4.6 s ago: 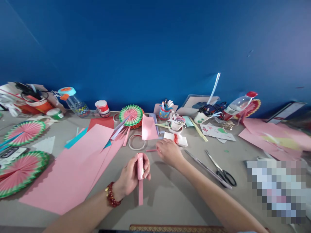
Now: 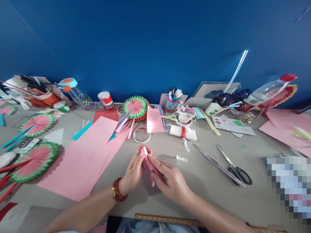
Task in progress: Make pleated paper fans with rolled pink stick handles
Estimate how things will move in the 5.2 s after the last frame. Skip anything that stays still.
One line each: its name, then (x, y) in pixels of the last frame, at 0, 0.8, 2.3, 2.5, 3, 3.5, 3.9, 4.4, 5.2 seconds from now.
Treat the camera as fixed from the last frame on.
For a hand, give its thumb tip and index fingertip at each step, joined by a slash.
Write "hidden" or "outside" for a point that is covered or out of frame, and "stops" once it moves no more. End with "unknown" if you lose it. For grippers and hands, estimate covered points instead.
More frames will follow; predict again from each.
rolled pink paper stick handle: (155, 170) (153, 175) (162, 166) (164, 167) (166, 169) (168, 169) (170, 169) (174, 164) (168, 157)
right hand: (154, 173)/(147, 155) (150, 185)/(153, 168) (160, 158)/(160, 161) (161, 159)/(161, 161) (160, 160)/(161, 162) (162, 160)/(163, 162) (163, 159)/(163, 160) (169, 155)/(166, 158) (171, 158)/(166, 156)

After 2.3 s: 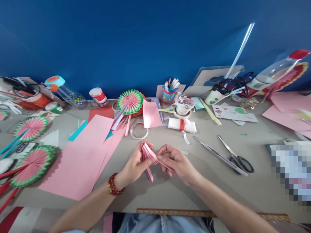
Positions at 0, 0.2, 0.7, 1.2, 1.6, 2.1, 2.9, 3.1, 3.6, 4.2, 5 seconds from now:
rolled pink paper stick handle: (160, 162) (162, 163) (164, 165) (166, 165) (168, 164) (172, 160) (165, 153) (159, 150) (166, 153) (167, 152) (159, 150)
left hand: (155, 158)/(152, 148) (155, 159)/(152, 148) (156, 160)/(153, 149) (156, 162)/(153, 150) (155, 160)/(152, 150) (155, 162)/(155, 153) (156, 161)/(154, 154) (155, 163)/(151, 154) (155, 163)/(150, 156) (146, 160)/(147, 157) (142, 152)/(147, 154)
right hand: (157, 155)/(158, 157) (158, 155)/(159, 157) (157, 156)/(159, 158) (159, 157)/(160, 157) (160, 155)/(161, 156) (166, 151)/(164, 154) (168, 154)/(163, 152) (164, 155)/(160, 153) (159, 161)/(156, 152) (156, 166)/(157, 160) (165, 156)/(154, 146)

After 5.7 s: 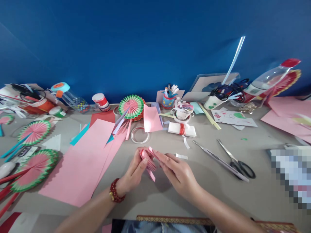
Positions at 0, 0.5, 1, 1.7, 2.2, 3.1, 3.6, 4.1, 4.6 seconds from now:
rolled pink paper stick handle: (155, 156) (154, 162) (154, 162) (156, 166) (160, 170) (159, 173) (159, 174) (153, 172) (155, 170)
left hand: (145, 158)/(148, 152) (145, 159)/(150, 154) (146, 160)/(150, 155) (146, 159)/(152, 156) (146, 159)/(151, 157) (144, 158)/(151, 157) (144, 158)/(151, 157) (143, 158)/(149, 157) (143, 160)/(143, 160)
right hand: (164, 164)/(153, 152) (161, 167)/(151, 155) (161, 168)/(150, 154) (160, 168)/(150, 154) (159, 173)/(149, 154) (155, 177)/(146, 155) (156, 176)/(146, 156) (157, 177)/(144, 156) (153, 186)/(150, 168)

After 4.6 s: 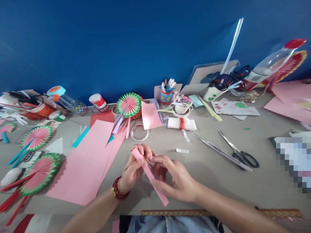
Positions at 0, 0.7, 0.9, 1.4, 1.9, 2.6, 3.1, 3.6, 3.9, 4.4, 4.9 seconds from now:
folded pink pleated paper fan: (141, 161) (144, 167) (145, 166) (150, 156) (154, 156) (153, 157) (151, 156) (146, 156) (150, 157) (149, 156) (146, 154)
rolled pink paper stick handle: (155, 166) (158, 171) (158, 174) (162, 161) (167, 163) (167, 162) (163, 166) (159, 170) (154, 170) (150, 175) (152, 171)
left hand: (142, 158)/(143, 158) (146, 166)/(147, 162) (149, 170)/(152, 162) (152, 158)/(151, 152) (151, 158)/(152, 152) (151, 159)/(151, 152) (152, 158)/(153, 158) (146, 150)/(152, 152) (152, 151)/(156, 150) (152, 150)/(155, 150) (149, 151)/(152, 151)
right hand: (154, 182)/(150, 164) (148, 182)/(150, 161) (151, 177)/(151, 167) (155, 166)/(157, 160) (161, 164)/(162, 163) (160, 164)/(160, 161) (155, 165)/(159, 166) (156, 167)/(159, 166) (201, 136)/(195, 137) (186, 141)/(183, 142) (200, 137)/(196, 138)

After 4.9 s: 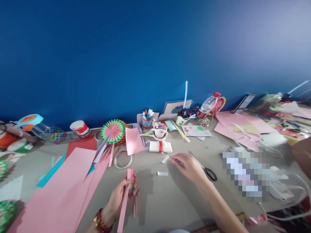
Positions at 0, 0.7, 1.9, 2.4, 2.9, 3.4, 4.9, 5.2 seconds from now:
folded pink pleated paper fan: (129, 183) (128, 192) (133, 179) (134, 178) (132, 177) (129, 176) (144, 181) (144, 182)
roll of white double-sided tape: (123, 159) (124, 162) (136, 163) (138, 162) (140, 164) (136, 168) (120, 183) (120, 183)
left hand: (132, 179)/(136, 178) (138, 195)/(134, 193) (137, 175)/(139, 175) (138, 176)/(139, 174) (140, 175)/(140, 176) (136, 177)/(135, 166) (143, 187)/(146, 177) (141, 188)/(147, 185)
right hand: (175, 160)/(172, 160) (128, 170)/(125, 171) (148, 172)/(144, 170) (147, 173)/(146, 172) (148, 174)/(145, 178) (151, 175)/(150, 169) (151, 183)/(149, 177) (151, 184)/(147, 181)

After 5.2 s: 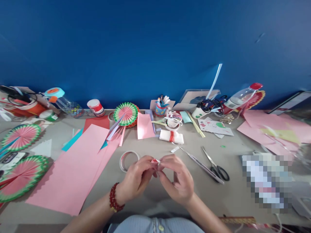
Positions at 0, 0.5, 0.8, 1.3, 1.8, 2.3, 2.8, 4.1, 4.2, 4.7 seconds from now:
folded pink pleated paper fan: (154, 166) (155, 166) (154, 165) (154, 165) (154, 165) (154, 166) (156, 168) (158, 173) stops
left hand: (150, 170)/(157, 168) (152, 171)/(159, 171) (152, 170)/(158, 172) (151, 170)/(157, 170) (151, 169)/(157, 174) (151, 170)/(156, 173) (152, 172)/(157, 176) (154, 177)/(158, 174) (155, 177)/(158, 175) (157, 179)/(162, 179)
right hand: (161, 169)/(160, 165) (163, 163)/(162, 166) (162, 163)/(160, 167) (160, 162)/(158, 166) (160, 163)/(159, 166) (158, 163)/(161, 167) (160, 163)/(161, 162) (167, 172)/(160, 172) (167, 172)/(161, 173) (168, 171)/(162, 174)

